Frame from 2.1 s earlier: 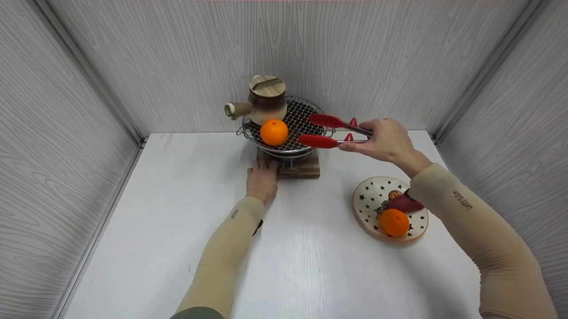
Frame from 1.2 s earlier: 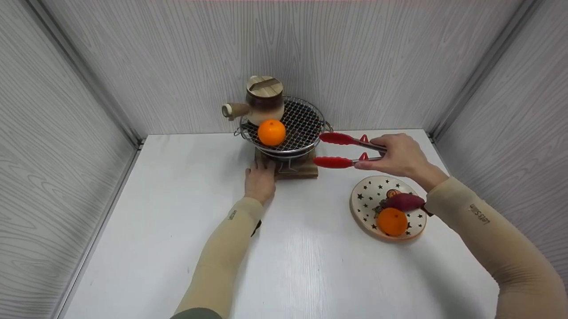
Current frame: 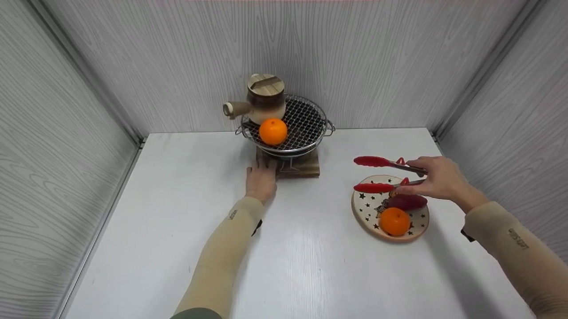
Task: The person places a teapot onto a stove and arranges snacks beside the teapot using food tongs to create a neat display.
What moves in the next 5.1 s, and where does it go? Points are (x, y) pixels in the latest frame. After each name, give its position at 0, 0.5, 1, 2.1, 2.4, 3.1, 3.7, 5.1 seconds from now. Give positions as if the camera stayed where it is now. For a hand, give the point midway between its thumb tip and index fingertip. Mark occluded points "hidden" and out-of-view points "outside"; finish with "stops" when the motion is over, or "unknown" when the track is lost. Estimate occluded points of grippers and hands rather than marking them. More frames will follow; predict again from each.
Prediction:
red-tipped tongs: (394, 176) (410, 186) (414, 197) (421, 216) (425, 219) (425, 223) (423, 221) (407, 189)
orange: (395, 222) (395, 222) (395, 222) (395, 222) (395, 222) (393, 222) (392, 221) (375, 188)
right hand: (397, 173) (415, 183) (419, 195) (426, 215) (429, 217) (429, 222) (427, 220) (411, 189)

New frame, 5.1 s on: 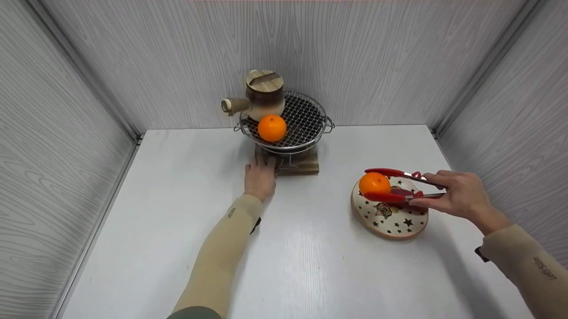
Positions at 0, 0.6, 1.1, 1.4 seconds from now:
red-tipped tongs: (406, 187) (394, 169) (376, 153) (366, 141)
orange: (375, 185) (362, 170) (343, 155) (333, 144)
right hand: (410, 187) (401, 170) (380, 152) (371, 140)

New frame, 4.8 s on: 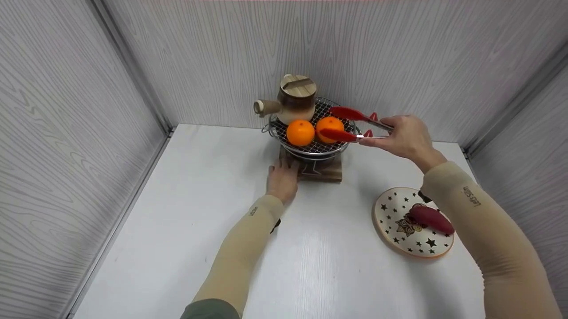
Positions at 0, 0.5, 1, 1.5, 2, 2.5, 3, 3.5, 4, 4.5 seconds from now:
red-tipped tongs: (362, 128) (368, 130) (372, 134) (382, 136) (389, 147) (400, 154) (411, 157) (435, 164) (451, 174) (457, 189)
right hand: (365, 129) (371, 133) (376, 136) (385, 138) (392, 148) (404, 155) (416, 159) (442, 166) (456, 176) (464, 190)

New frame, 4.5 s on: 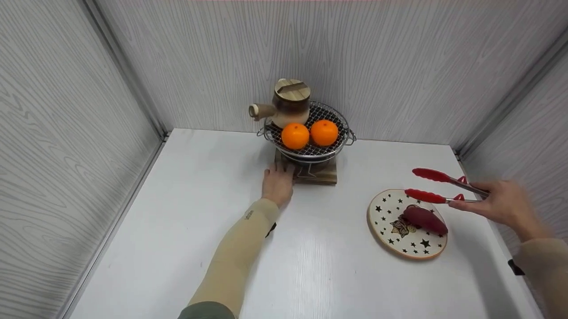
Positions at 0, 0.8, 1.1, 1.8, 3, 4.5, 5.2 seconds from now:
red-tipped tongs: (449, 190) (456, 210) (456, 214) (456, 221) (444, 204) (436, 176) (427, 160)
purple sweet potato: (425, 220) (425, 220) (425, 220) (425, 220) (414, 202) (404, 168) (395, 154)
right hand: (455, 191) (463, 208) (462, 213) (464, 218) (453, 205) (443, 176) (435, 161)

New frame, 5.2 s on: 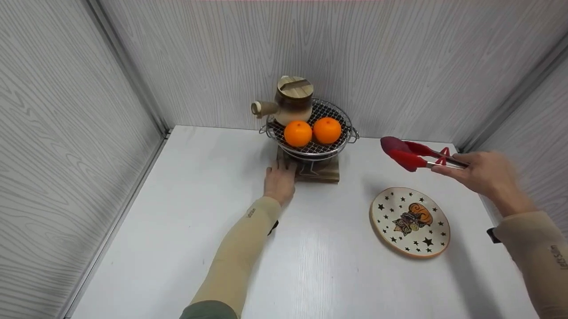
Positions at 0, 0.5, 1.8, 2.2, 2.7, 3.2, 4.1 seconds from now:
red-tipped tongs: (430, 159) (423, 148) (388, 116) (379, 109) (365, 107) (356, 110) (355, 113)
purple sweet potato: (399, 152) (390, 142) (360, 110) (353, 104) (340, 102) (334, 107) (331, 111)
right hand: (439, 159) (429, 151) (394, 123) (384, 119) (372, 117) (362, 119) (358, 123)

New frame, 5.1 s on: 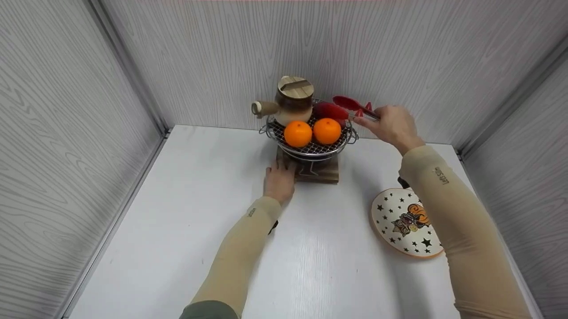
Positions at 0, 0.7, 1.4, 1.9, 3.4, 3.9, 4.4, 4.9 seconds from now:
red-tipped tongs: (356, 112) (371, 110) (393, 117) (405, 129) (423, 169) (427, 176) (428, 177) (430, 181)
right hand: (360, 121) (373, 119) (393, 125) (404, 138) (423, 176) (427, 181) (433, 179) (437, 187)

